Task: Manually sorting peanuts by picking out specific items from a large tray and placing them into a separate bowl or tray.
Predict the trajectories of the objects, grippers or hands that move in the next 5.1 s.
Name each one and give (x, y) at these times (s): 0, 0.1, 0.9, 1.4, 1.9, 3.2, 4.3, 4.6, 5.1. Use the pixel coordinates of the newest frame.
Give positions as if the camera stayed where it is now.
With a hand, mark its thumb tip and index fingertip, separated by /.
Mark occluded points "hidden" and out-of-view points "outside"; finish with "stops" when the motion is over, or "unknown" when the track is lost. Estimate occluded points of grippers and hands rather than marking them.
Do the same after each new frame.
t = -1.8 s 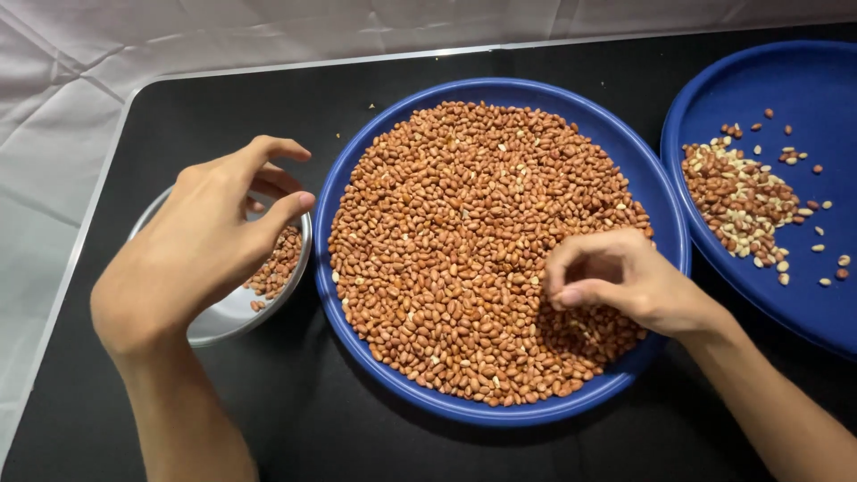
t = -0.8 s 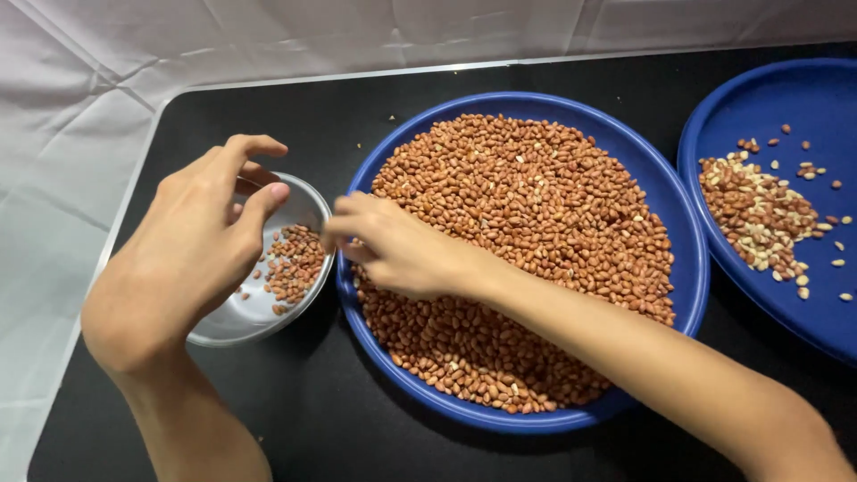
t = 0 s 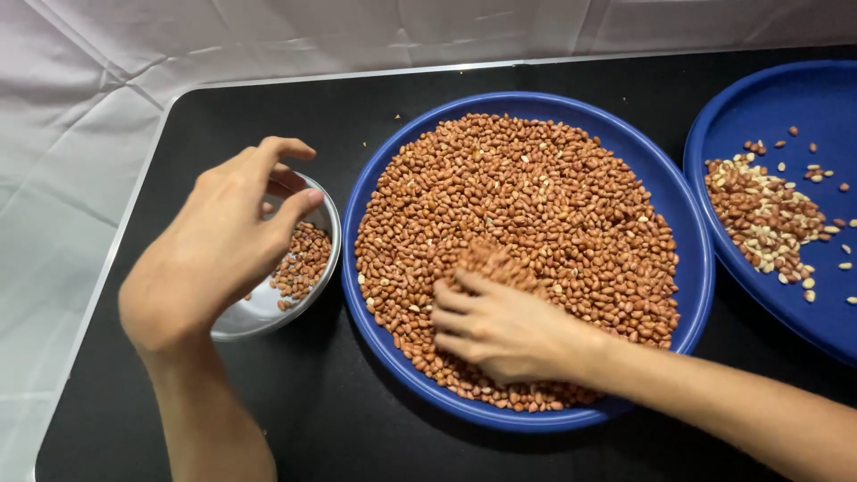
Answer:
left hand: (314, 190)/(318, 168) (331, 195)/(331, 172) (463, 197)/(472, 188) (472, 280)/(518, 246) (473, 291)/(509, 257) (488, 290)/(515, 263) (499, 302)/(540, 270) (503, 301)/(549, 279) (520, 302)/(549, 282)
right hand: (470, 356)/(447, 334) (486, 330)/(462, 308) (536, 190)/(536, 166) (550, 249)/(538, 225) (574, 270)/(562, 252) (590, 263)/(583, 269) (588, 267)/(578, 275) (579, 277)/(578, 280) (566, 313)/(565, 314)

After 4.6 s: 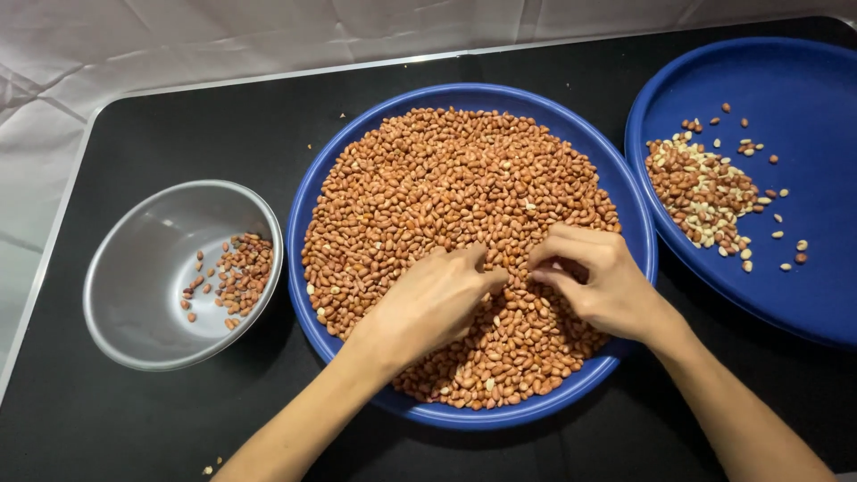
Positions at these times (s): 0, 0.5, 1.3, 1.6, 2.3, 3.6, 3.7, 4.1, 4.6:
left hand: (456, 301)/(501, 274) (472, 300)/(501, 277) (460, 308)/(502, 269) (460, 313)/(504, 270) (460, 299)/(509, 276) (448, 296)/(485, 283) (449, 299)/(483, 281) (469, 294)/(475, 283) (441, 304)/(466, 283)
right hand: (528, 270)/(527, 274) (518, 307)/(518, 308) (535, 292)/(524, 292) (541, 283)/(536, 280) (552, 268)/(537, 268) (559, 292)/(533, 291) (544, 280)/(525, 290) (563, 257)/(558, 243) (650, 193)/(654, 172)

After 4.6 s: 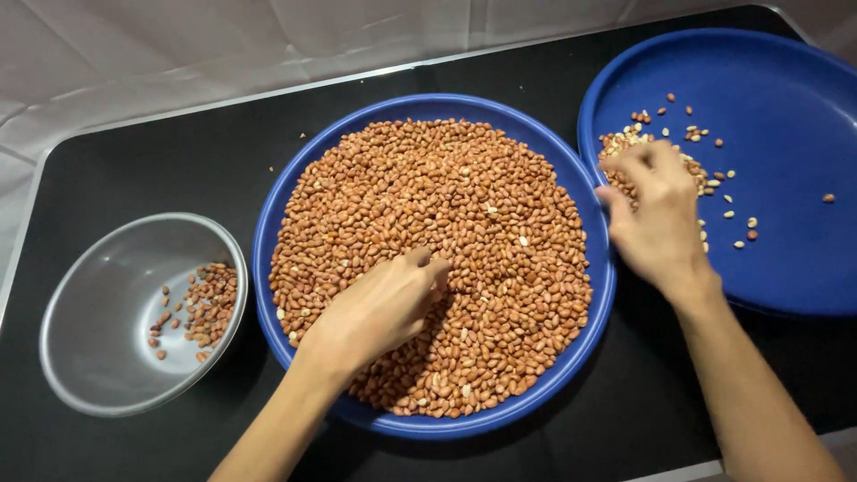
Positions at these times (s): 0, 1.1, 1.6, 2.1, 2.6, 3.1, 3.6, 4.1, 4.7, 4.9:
left hand: (412, 315)/(433, 292) (414, 299)/(438, 279) (408, 291)/(422, 288) (423, 277)/(457, 255) (425, 282)/(459, 258) (431, 278)/(461, 259) (465, 282)/(506, 268) (468, 284)/(502, 268) (634, 191)/(633, 192) (678, 171)/(700, 140)
right hand: (602, 187)/(602, 167) (499, 284)/(489, 281) (643, 173)/(634, 150) (492, 269)/(477, 261) (486, 276)/(483, 272) (485, 277)/(476, 270) (502, 280)/(480, 258) (497, 291)/(482, 262) (668, 161)/(667, 149) (700, 164)/(691, 136)

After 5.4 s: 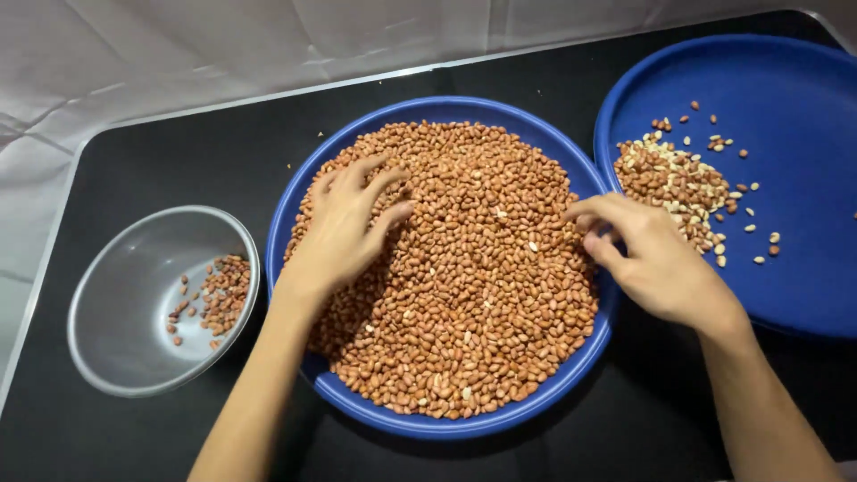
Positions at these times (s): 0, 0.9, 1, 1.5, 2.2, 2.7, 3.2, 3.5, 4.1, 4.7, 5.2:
handful of red peanuts: hidden (443, 220) (445, 201) hidden hidden hidden hidden hidden hidden hidden hidden
handful of red peanuts: hidden hidden hidden hidden hidden (438, 255) (455, 203) hidden hidden hidden hidden
left hand: (409, 204)/(406, 178) (410, 217)/(417, 205) (429, 205)/(425, 186) (423, 240)/(434, 221) (397, 387)/(385, 273) (425, 313)/(398, 205) (423, 232)/(445, 185) (420, 245)/(428, 247) (441, 299)/(460, 279) (455, 289)/(466, 278) (455, 326)/(472, 307)
right hand: (588, 238)/(564, 221) (423, 280)/(427, 204) (439, 256)/(433, 180) (486, 214)/(465, 199) (465, 186)/(479, 172) (433, 226)/(448, 249) (458, 163)/(442, 174) (485, 229)/(457, 223) (516, 268)/(495, 271) (513, 278)/(525, 276) (526, 258)/(506, 254)

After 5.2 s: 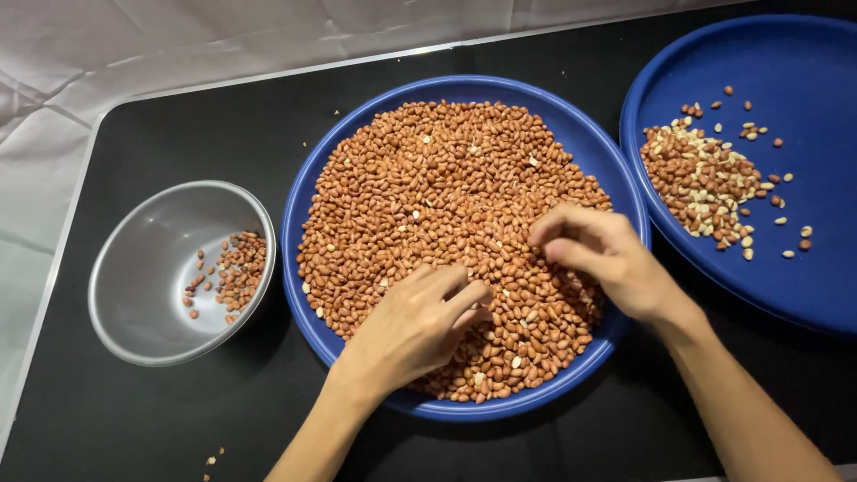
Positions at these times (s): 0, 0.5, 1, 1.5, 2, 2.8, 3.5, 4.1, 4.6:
left hand: (472, 312)/(490, 293) (457, 320)/(474, 302) (487, 339)/(490, 328) (470, 356)/(499, 339) (475, 351)/(479, 342) (447, 389)/(468, 376) (405, 278)/(414, 278) (380, 292)/(381, 282) (384, 274)/(383, 283)
right hand: (547, 245)/(527, 241) (524, 270)/(517, 265) (547, 261)/(534, 264) (541, 324)/(533, 322) (529, 330)/(521, 331) (546, 322)/(550, 327) (568, 288)/(546, 294) (568, 283)/(548, 289) (567, 282)/(542, 285)

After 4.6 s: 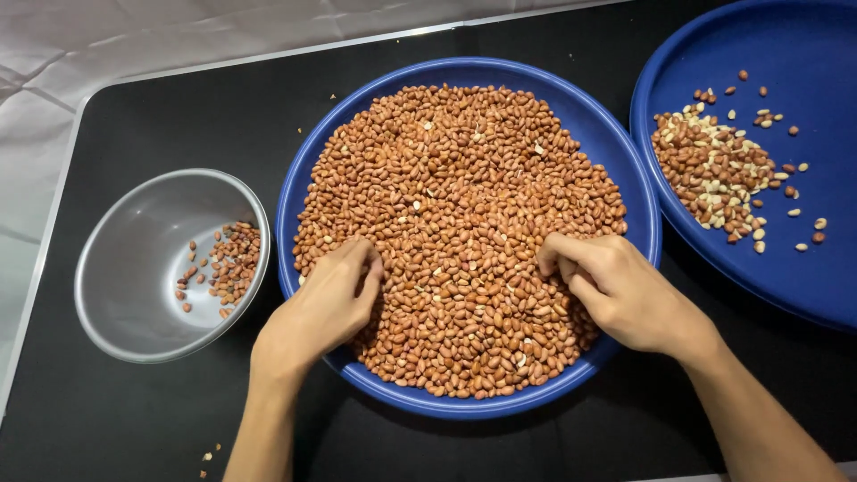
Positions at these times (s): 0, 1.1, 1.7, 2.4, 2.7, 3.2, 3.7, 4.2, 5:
left hand: (384, 267)/(382, 276) (406, 295)/(417, 302) (427, 284)/(448, 258) (366, 270)/(371, 270) (366, 303)/(368, 308) (366, 303)/(371, 309) (362, 278)/(363, 303) (333, 244)/(339, 273) (298, 294)/(299, 279)
right hand: (574, 276)/(548, 279) (576, 277)/(547, 276) (580, 278)/(536, 257) (577, 279)/(536, 261) (578, 279)/(535, 258) (583, 279)/(552, 277) (595, 184)/(579, 178) (542, 158)/(541, 152) (544, 137)/(530, 142)

